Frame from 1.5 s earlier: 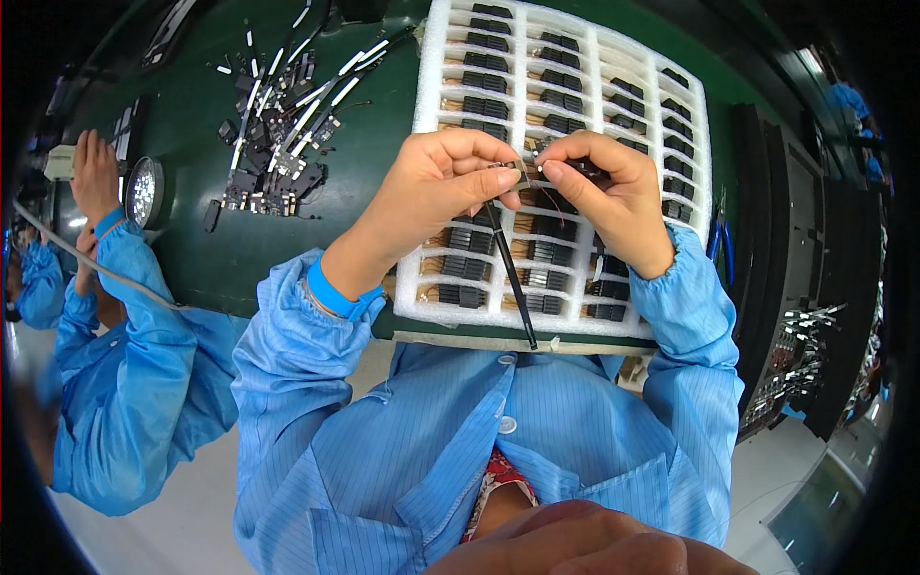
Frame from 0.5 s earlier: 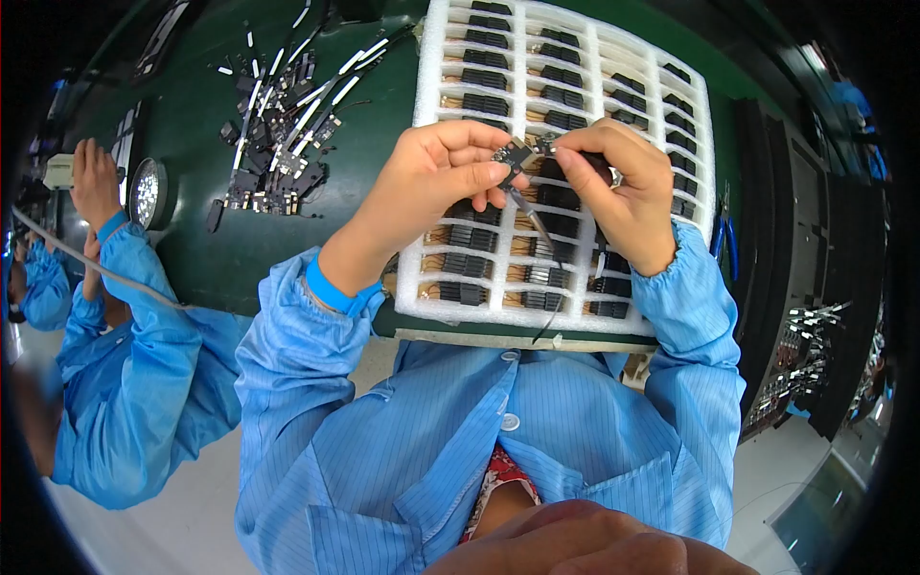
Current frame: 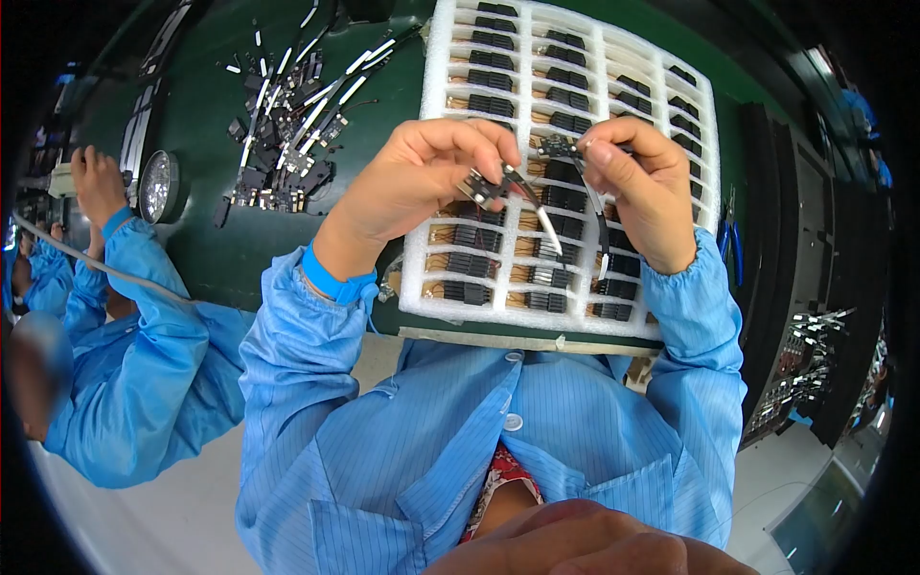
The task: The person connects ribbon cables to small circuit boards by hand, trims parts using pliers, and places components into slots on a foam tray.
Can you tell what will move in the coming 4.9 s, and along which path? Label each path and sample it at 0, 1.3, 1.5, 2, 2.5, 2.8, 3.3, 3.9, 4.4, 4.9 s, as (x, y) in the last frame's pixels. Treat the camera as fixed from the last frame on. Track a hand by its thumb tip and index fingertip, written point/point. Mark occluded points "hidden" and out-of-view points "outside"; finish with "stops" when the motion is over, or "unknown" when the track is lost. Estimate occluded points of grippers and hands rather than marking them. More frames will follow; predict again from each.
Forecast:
small circuit board with ribbon cable: (510, 184) (530, 190) (530, 190) (533, 192) (538, 201) (534, 200) (529, 168) (509, 177) (508, 186) (519, 210)
small circuit board with ribbon cable: (572, 158) (561, 149) (561, 149) (561, 149) (561, 149) (561, 149) (561, 149) (563, 159) (585, 160) (495, 186)
left hand: (491, 169)/(505, 160) (517, 185)/(523, 157) (518, 186)/(523, 163) (520, 187)/(528, 166) (529, 197)/(536, 173) (525, 197)/(534, 172) (527, 157)/(538, 127) (504, 149)/(510, 139) (517, 126)/(521, 157) (530, 155)/(538, 176)
right hand: (594, 151)/(581, 143) (548, 186)/(552, 177) (548, 187)/(552, 182) (552, 192)/(552, 182) (555, 196)/(554, 187) (552, 194)/(551, 181) (683, 159)/(680, 145) (576, 205)/(609, 205) (589, 174)/(596, 194) (528, 234)/(532, 233)

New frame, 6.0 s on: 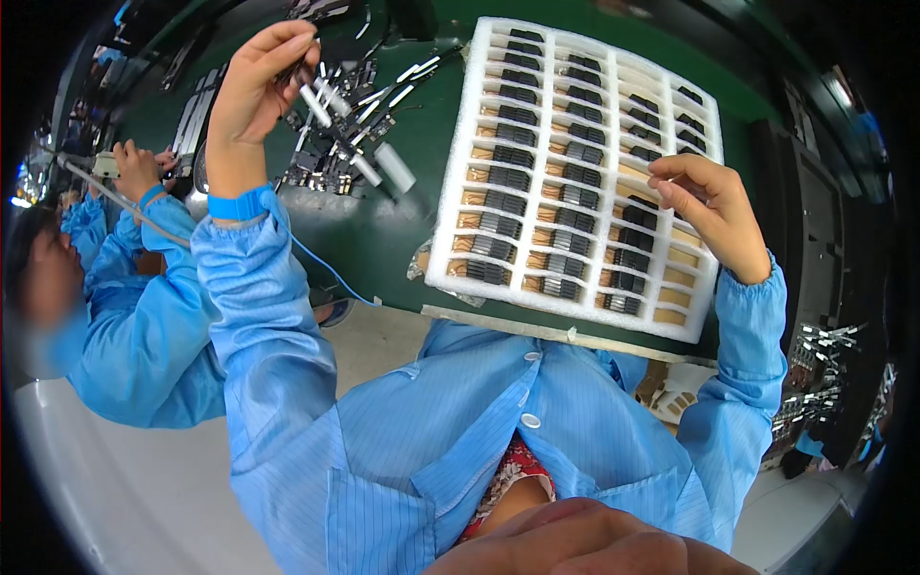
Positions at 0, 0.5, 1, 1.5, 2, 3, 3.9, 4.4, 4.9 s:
small circuit board with ribbon cable: hidden hidden hidden (336, 71) (646, 105) (612, 95) (590, 125) (592, 155) outside
left hand: (298, 41)/(311, 27) (301, 3)/outside (360, 115)/(372, 105) (324, 79)/(335, 66) (581, 114)/(633, 106) (597, 167)/(619, 145) (579, 171)/(604, 136) (569, 163)/(580, 153) (610, 2)/(604, 11)
right hand: (664, 189)/(656, 171) (753, 182)/(748, 169) (755, 181)/(754, 166) (736, 166)/(734, 155) (651, 95)/(582, 142) (794, 73)/(793, 73) (726, 70)/(724, 60) (721, 208)/(728, 189) (832, 359)/(838, 353)

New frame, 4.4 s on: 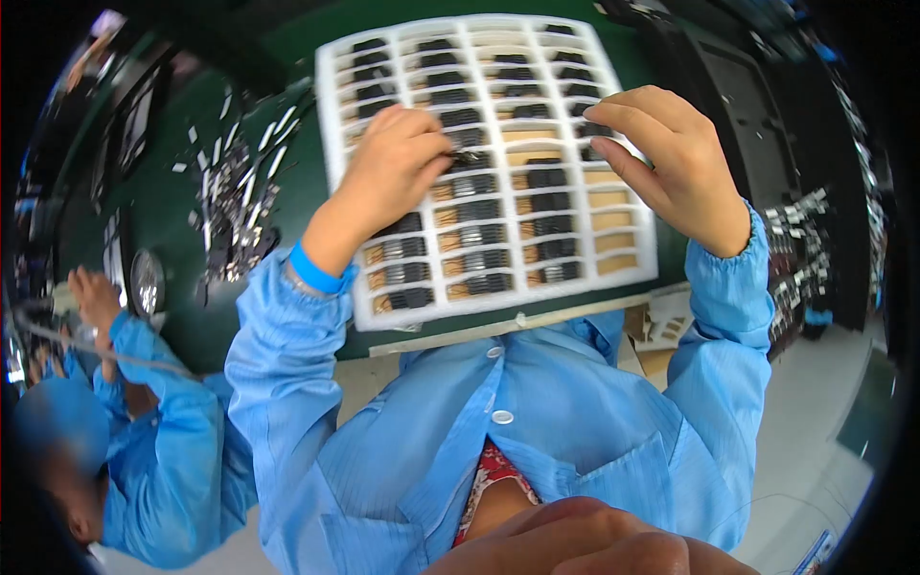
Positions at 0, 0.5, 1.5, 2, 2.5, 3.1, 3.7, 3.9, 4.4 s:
blue-handled pliers: (663, 161) (663, 161) (663, 161) (663, 161) (663, 161) (663, 161) (663, 161) (660, 155) (718, 151)
small circuit board with ribbon cable: (448, 148) outside (462, 35) (502, 37) (532, 38) (497, 43) stops
bunch of circuit boards with ribbon cables: hidden (797, 234) (794, 243) (790, 234) (813, 236) (573, 116) (479, 129) (507, 144) (526, 157)
left hand: (441, 160)/(446, 146) outside (445, 39)/(449, 24) (479, 65)/(503, 50) (509, 91)/(546, 68) (556, 145)/(618, 139) (437, 77)/(472, 88) (478, 97)/(496, 95) (523, 134)/(524, 104)
right hand: (612, 141)/(610, 118) (809, 237)/(812, 227) (780, 261)/(783, 237) (783, 253)/(784, 223) (822, 249)/(827, 245) (593, 210)/(598, 170) (668, 185)/(689, 169) (667, 187)/(681, 183) (734, 185)/(710, 172)

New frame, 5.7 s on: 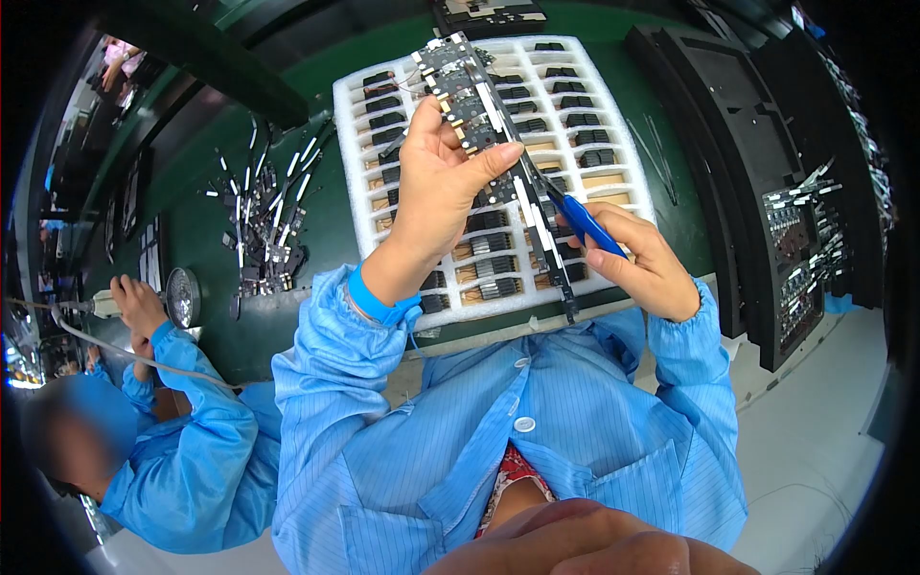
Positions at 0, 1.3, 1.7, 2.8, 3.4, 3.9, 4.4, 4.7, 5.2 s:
blue-handled pliers: (572, 213) (517, 211) (569, 175) (541, 179) (531, 190) (525, 194) (569, 171) (588, 187) (560, 201)
bunch of circuit boards with ribbon cables: (496, 137) (464, 145) (483, 137) (491, 145) (481, 150) (480, 150) (482, 168) (481, 157) (470, 149)
left hand: (521, 149)/(488, 102) (448, 108)/(479, 140) (476, 118)/(500, 132) (468, 128)/(500, 147) (457, 124)/(483, 128) (453, 120)/(487, 146) (467, 118)/(497, 138) (458, 114)/(491, 113) (455, 111)/(469, 115)
right hand: (591, 255)/(581, 234) (550, 248)/(513, 253) (577, 221)/(559, 202) (554, 222)/(546, 214) (537, 230)/(536, 212) (541, 235)/(522, 233) (601, 205)/(552, 206) (618, 223)/(591, 233) (582, 236)/(570, 225)

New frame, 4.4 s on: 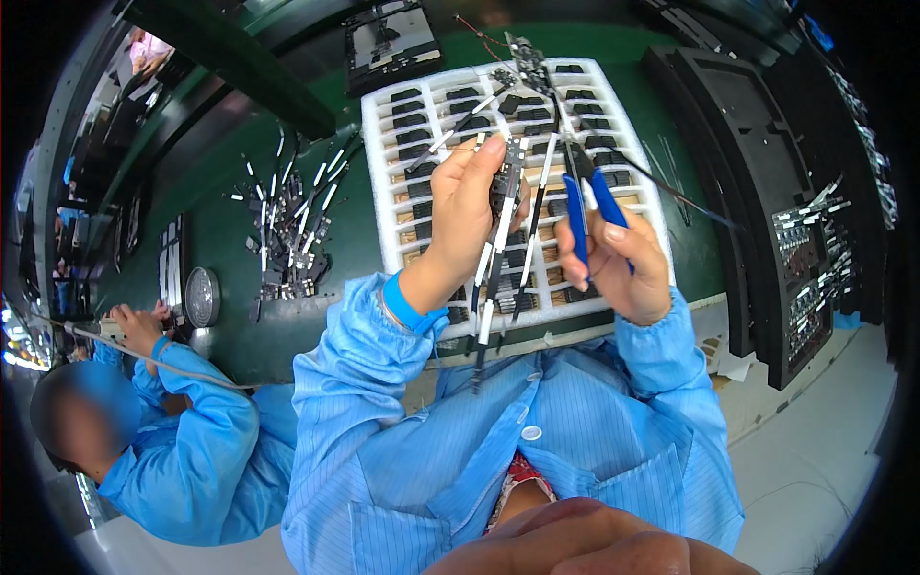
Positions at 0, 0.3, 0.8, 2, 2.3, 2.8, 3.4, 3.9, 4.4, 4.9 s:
blue-handled pliers: (586, 191) (604, 207) (577, 220) (656, 169) (688, 191) (672, 185) (658, 187) (642, 190) stops
bunch of circuit boards with ribbon cables: (506, 187) (504, 177) (495, 169) (485, 176) (508, 196) (485, 210) (472, 216) (469, 205) (463, 214) (450, 212)
left hand: (492, 139)/(520, 159) (484, 134)/(514, 134) (481, 132)/(494, 136) (477, 123)/(487, 142) (513, 150)/(519, 154) (485, 166)/(478, 164) (481, 177)/(472, 166) (469, 177)/(462, 160) (466, 180)/(465, 166) (446, 175)/(448, 153)
right hand: (615, 224)/(570, 225) (631, 241)/(606, 251) (597, 254)/(586, 244) (672, 196)/(649, 203) (698, 208)/(706, 209) (677, 215)/(694, 212) (570, 68)/(565, 65) (569, 65)/(563, 61) (569, 68)/(563, 63) (567, 65)/(562, 56)

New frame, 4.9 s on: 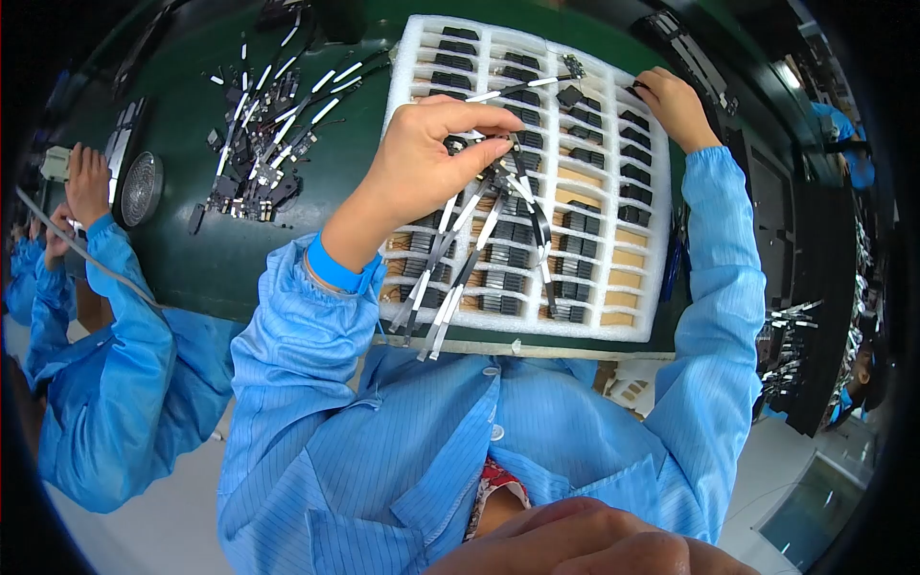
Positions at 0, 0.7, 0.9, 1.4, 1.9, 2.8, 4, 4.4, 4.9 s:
bunch of circuit boards with ribbon cables: (486, 190) (489, 179) (490, 184) (487, 193) (484, 203) (481, 224) (483, 222) (481, 227) (477, 190)
small circuit board with ribbon cable: hidden (513, 143) (511, 148) (509, 150) (515, 156) (514, 169) (526, 167) (526, 170) (683, 19)
small black module with wires: (640, 91) (574, 136) (570, 142) (575, 147) (568, 152) (568, 166) (574, 162) (573, 162) (715, 27)
left hand: (499, 147)/(513, 123) (507, 148)/(513, 110) (507, 152)/(517, 131) (510, 141)/(520, 131) (515, 152)/(521, 137) (516, 165)/(522, 148) (518, 158)/(526, 143) (518, 160)/(527, 143) (476, 115)/(481, 93)
right hand: (641, 88)/(640, 77) (553, 140)/(544, 137) (544, 148)/(538, 144) (543, 150)/(540, 145) (537, 156)/(534, 163) (533, 170)/(537, 173) (543, 165)/(542, 165) (544, 164)/(543, 157) (706, 4)/(695, 3)

